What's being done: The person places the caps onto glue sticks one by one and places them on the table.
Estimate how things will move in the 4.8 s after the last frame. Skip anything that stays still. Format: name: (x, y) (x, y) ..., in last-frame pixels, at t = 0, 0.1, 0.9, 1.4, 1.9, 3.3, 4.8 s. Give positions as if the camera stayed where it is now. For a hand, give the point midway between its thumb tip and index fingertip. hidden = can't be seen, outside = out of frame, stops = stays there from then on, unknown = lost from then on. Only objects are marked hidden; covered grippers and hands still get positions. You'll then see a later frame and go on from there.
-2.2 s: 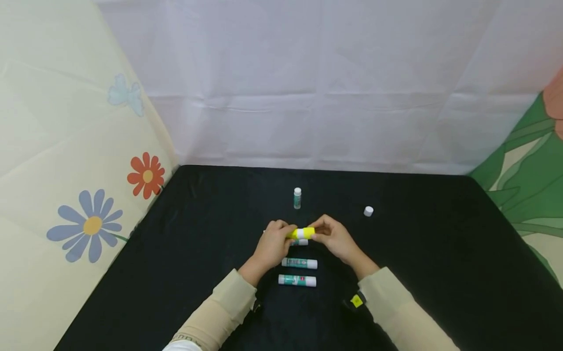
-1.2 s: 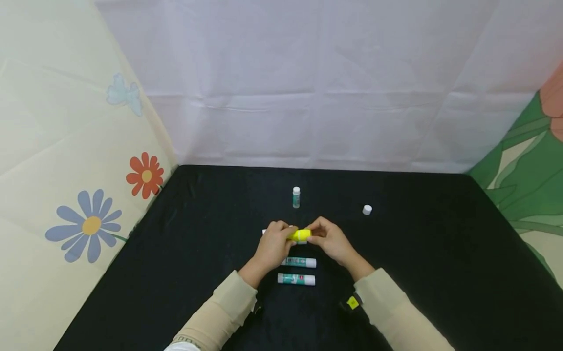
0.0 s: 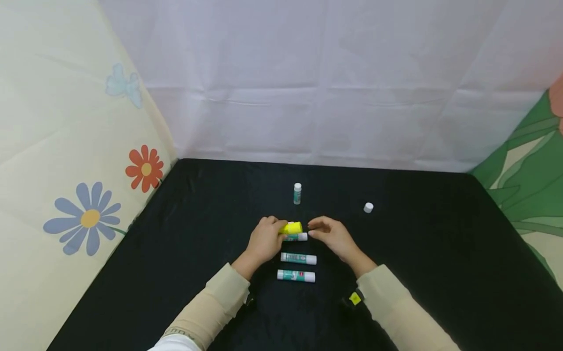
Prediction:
yellow glue stick: (284, 229) (282, 229) (268, 226) (263, 225) (258, 223) (258, 224) (249, 227)
yellow glue stick cap: (296, 227) (294, 227) (278, 221) (270, 219) (265, 218) (264, 220) hidden
left hand: (299, 230) (296, 230) (282, 228) (276, 229) (271, 227) (268, 230) (295, 205)
right hand: (321, 229) (323, 229) (341, 231) (348, 230) (357, 227) (372, 221) (383, 211)

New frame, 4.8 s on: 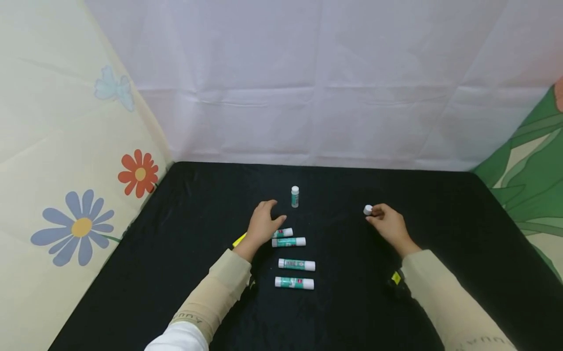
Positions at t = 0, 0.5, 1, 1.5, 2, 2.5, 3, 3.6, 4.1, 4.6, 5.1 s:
green and white glue stick: (295, 197) (295, 197) (295, 197) (295, 197) (295, 195) (294, 195) (292, 195) (289, 199) (291, 200) (294, 204) (300, 207)
white glue stick cap: (368, 210) (368, 210) (368, 210) (368, 209) (368, 209) (368, 210) (366, 210) (357, 210) (354, 208) (346, 209) (338, 211)
left hand: (292, 209) (299, 205) (301, 203) (304, 198) (306, 194) (307, 194) (307, 196) (303, 201) (305, 201) (310, 205) (316, 209)
right hand: (383, 214) (384, 214) (382, 211) (381, 209) (380, 208) (380, 209) (379, 208) (371, 209) (368, 210) (361, 209) (353, 211)

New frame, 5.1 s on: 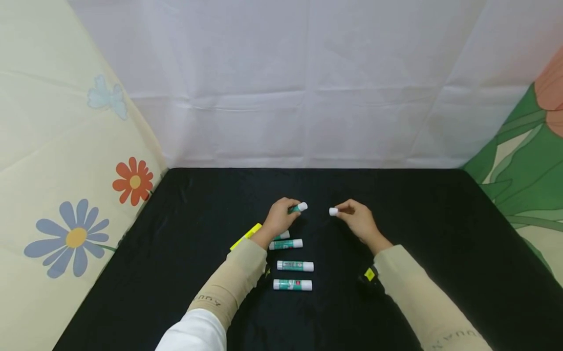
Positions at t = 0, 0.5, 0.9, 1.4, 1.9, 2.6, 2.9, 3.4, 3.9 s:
green and white glue stick: (296, 209) (300, 213) (302, 215) (304, 217) (305, 220) (306, 222) stops
white glue stick cap: (333, 212) (329, 212) (325, 213) (322, 215) (320, 217) (319, 221) (318, 223) stops
left hand: (313, 210) (316, 214) (318, 216) (320, 219) (322, 221) (323, 224) stops
right hand: (348, 211) (343, 213) (340, 213) (336, 215) (334, 218) (333, 222) (332, 222) stops

